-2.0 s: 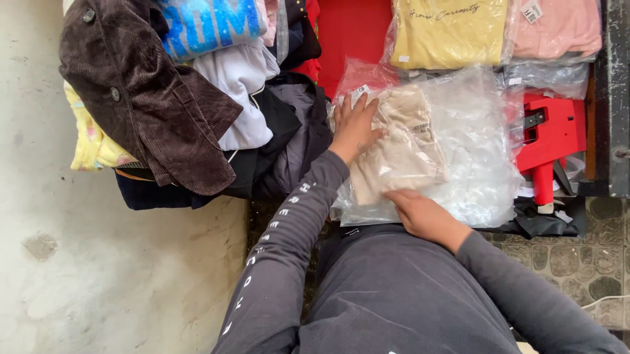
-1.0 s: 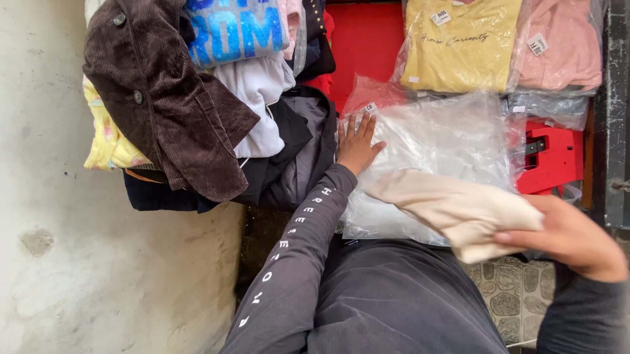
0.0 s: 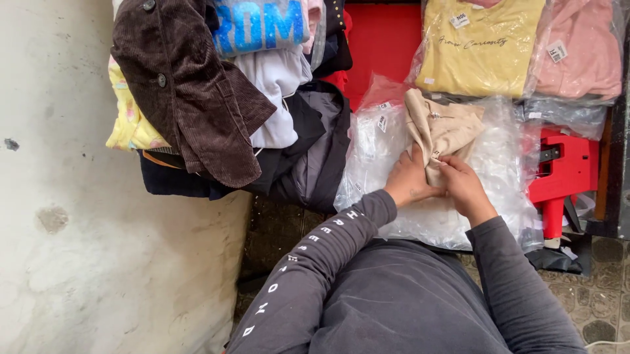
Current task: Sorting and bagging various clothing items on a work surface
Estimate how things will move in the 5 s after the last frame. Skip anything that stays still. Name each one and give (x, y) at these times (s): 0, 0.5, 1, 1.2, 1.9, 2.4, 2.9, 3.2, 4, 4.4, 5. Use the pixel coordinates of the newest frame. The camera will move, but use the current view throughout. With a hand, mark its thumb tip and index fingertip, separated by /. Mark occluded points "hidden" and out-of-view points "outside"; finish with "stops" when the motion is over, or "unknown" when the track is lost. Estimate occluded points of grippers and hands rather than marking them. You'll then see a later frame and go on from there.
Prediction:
beige folded shirt: (443, 133) (433, 69) (249, 8) (228, 23) stops
yellow sweatshirt with script lettering: (478, 49) (478, 49) (478, 49) (477, 41) (455, 47) (426, 141) (431, 145) (430, 148) (435, 146) (445, 147) (437, 155)
clear plastic bag with label: (478, 51) (478, 51) (478, 51) (477, 43) (449, 49) (428, 148) (433, 152) (432, 154) (433, 151) (440, 152) (430, 159)
left hand: (448, 192)/(414, 144) (410, 89)/(405, 20) (249, 12)/outside (318, 60)/outside (398, 163)/(403, 155) (391, 186)/(382, 178) (396, 183)/(395, 175) (389, 175)/(390, 184) (356, 175)/(357, 166) (367, 176)/(363, 158) (396, 127)/(367, 96)
right hand: (445, 163)/(439, 158) (460, 176)/(457, 173) (443, 165)/(450, 167) (464, 101)/(459, 96) (533, 112)/(523, 107) (416, 185)/(410, 179) (403, 188)/(399, 181) (405, 188)/(400, 189) (545, 205)/(545, 204) (530, 224)/(536, 225) (447, 144)/(486, 131)

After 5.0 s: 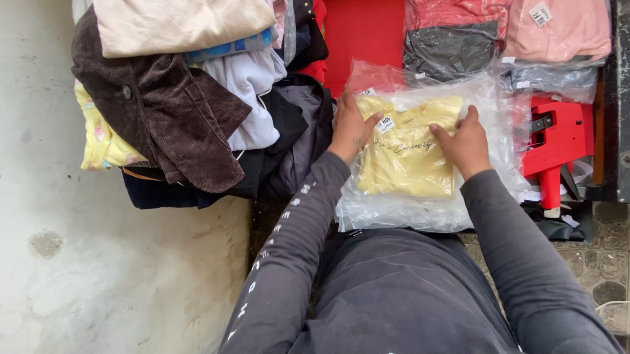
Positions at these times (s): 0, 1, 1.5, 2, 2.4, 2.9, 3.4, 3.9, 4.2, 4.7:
yellow sweatshirt with script lettering: (408, 146) (413, 143) (415, 140) (537, 139) (437, 104) (426, 131) (433, 113) (335, 49) (121, 69) (139, 66)
clear plastic bag with label: (408, 148) (414, 152) (417, 155) (405, 165) stops
left hand: (380, 114)/(348, 85) (388, 112)/(382, 111) (389, 121)/(383, 102) (395, 150)/(395, 115) (382, 103)/(393, 112) (406, 157)/(390, 118) (430, 161)/(399, 101) (303, 105)/(250, 46) (153, 55)/(34, 1) (199, 118)/(134, 54)
right hand: (433, 127)/(472, 109) (422, 210)/(426, 212) (423, 185)/(424, 175) (597, 142)/(607, 114) (433, 174)/(425, 157) (433, 161)/(457, 149) (446, 146)/(451, 139) (419, 161)/(413, 162) (406, 173)/(412, 165) (383, 192)/(391, 172)

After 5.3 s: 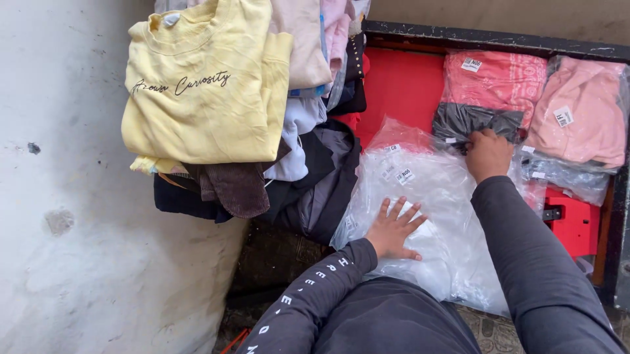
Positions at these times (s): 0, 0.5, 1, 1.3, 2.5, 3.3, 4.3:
red garment with white pattern: (495, 81) (476, 113) (443, 143) (442, 143) (443, 141) (445, 147) (453, 174)
black knit top: (474, 125) (467, 169) (444, 203) (441, 204) (431, 198) (456, 198) (417, 236)
clear plastic bag with label: (489, 100) (471, 138) (443, 168) (441, 169) (438, 167) (447, 169) (459, 211)
left hand: (421, 258)/(426, 215) (404, 190)/(412, 192) (410, 217)/(410, 200) (411, 220)/(416, 200) (381, 201)/(377, 181) (398, 188)/(405, 178) (461, 212)/(462, 221)
right hand: (469, 145)/(472, 136) (474, 190)/(470, 188) (414, 224)/(412, 216) (413, 222)/(412, 211) (564, 279)/(564, 275) (530, 217)/(486, 216) (519, 263)/(504, 265)

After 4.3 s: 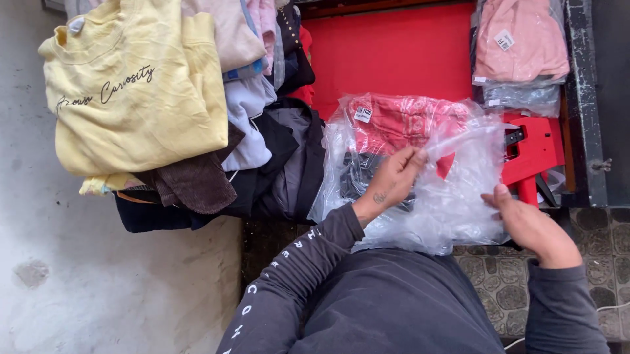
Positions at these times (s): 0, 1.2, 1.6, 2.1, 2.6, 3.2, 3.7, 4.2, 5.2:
red garment with white pattern: (408, 123) (534, 173) (403, 130) (401, 127) (400, 129) (394, 130) (397, 129) (395, 130) (391, 130)
black knit top: (366, 177) (375, 198) (375, 198) (375, 198) (375, 198) (375, 198) (375, 198) (390, 196) (521, 101)
clear plastic bag with label: (423, 157) (408, 174) (447, 183) (447, 183) (447, 183) (447, 183) (447, 183) (434, 181) (433, 208)
left hand: (424, 158)/(429, 167) (392, 140)/(384, 124) (320, 136)/(328, 131) (426, 172)/(424, 156) (418, 163)/(421, 160) (387, 162)/(389, 159) (377, 169)/(381, 150) (386, 174)/(379, 148) (366, 175)/(376, 159)
right hand: (491, 192)/(481, 200) (588, 178)/(616, 133) (427, 172)/(448, 143) (435, 169)/(440, 163) (433, 167)/(434, 164) (512, 216)/(518, 219) (471, 216)/(465, 207) (415, 194)/(427, 194) (566, 157)/(563, 139)

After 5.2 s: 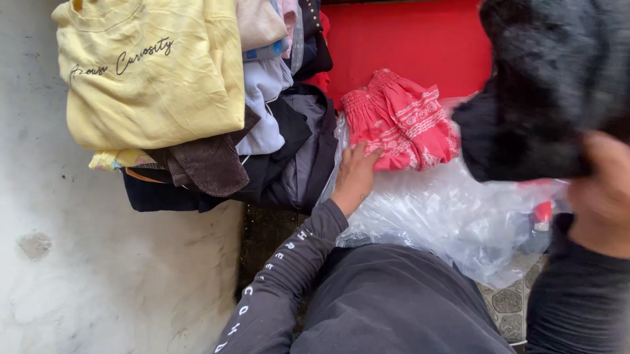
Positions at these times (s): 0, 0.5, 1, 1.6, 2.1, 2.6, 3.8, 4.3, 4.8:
red garment with white pattern: (399, 123) (368, 109) (256, 30) (179, 72) stops
black knit top: (546, 93) (411, 132) (335, 67) (108, 60) stops
pink garment in clear plastic bag: (544, 45) (544, 45) (544, 45) (544, 45) (544, 45) (544, 45) (544, 16) (429, 138) (442, 137)
clear plastic bag with label: (443, 202) (429, 178) (429, 178) (429, 178) (429, 178) (435, 168) (441, 191) stops
left hand: (371, 167)/(383, 151) (408, 140)/(381, 133) (314, 94)/(266, 44) (180, 43)/(107, 5) (385, 191)/(378, 168) (379, 189)/(358, 164) (390, 202)/(386, 173) (400, 186)/(396, 178) (410, 183)/(400, 171)
right hand: (579, 158)/(578, 139) (407, 166)/(431, 148) (419, 163)/(428, 142) (390, 193)/(398, 153) (408, 209)/(399, 186) (490, 144)/(498, 143) (564, 36)/(563, 36) (417, 192)/(416, 185) (415, 196)/(414, 192)

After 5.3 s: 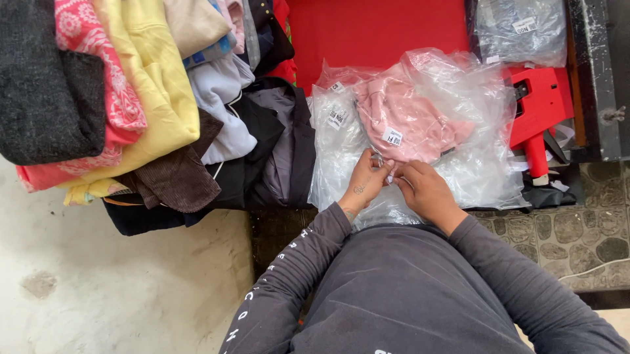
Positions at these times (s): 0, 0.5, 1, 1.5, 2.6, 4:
pink garment in clear plastic bag: (408, 118) (403, 116) (402, 118) (403, 119) (396, 126) (393, 127)
left hand: (390, 161)/(382, 152) (374, 150)/(370, 145) (373, 166)/(366, 148) (379, 177)/(372, 145) (348, 165)/(344, 144) (349, 166)/(345, 146)
right hand: (395, 179)/(396, 176) (475, 160)/(476, 157) (515, 170)/(514, 161) (421, 170)/(417, 163) (532, 164)/(531, 160) (522, 171)/(522, 157)

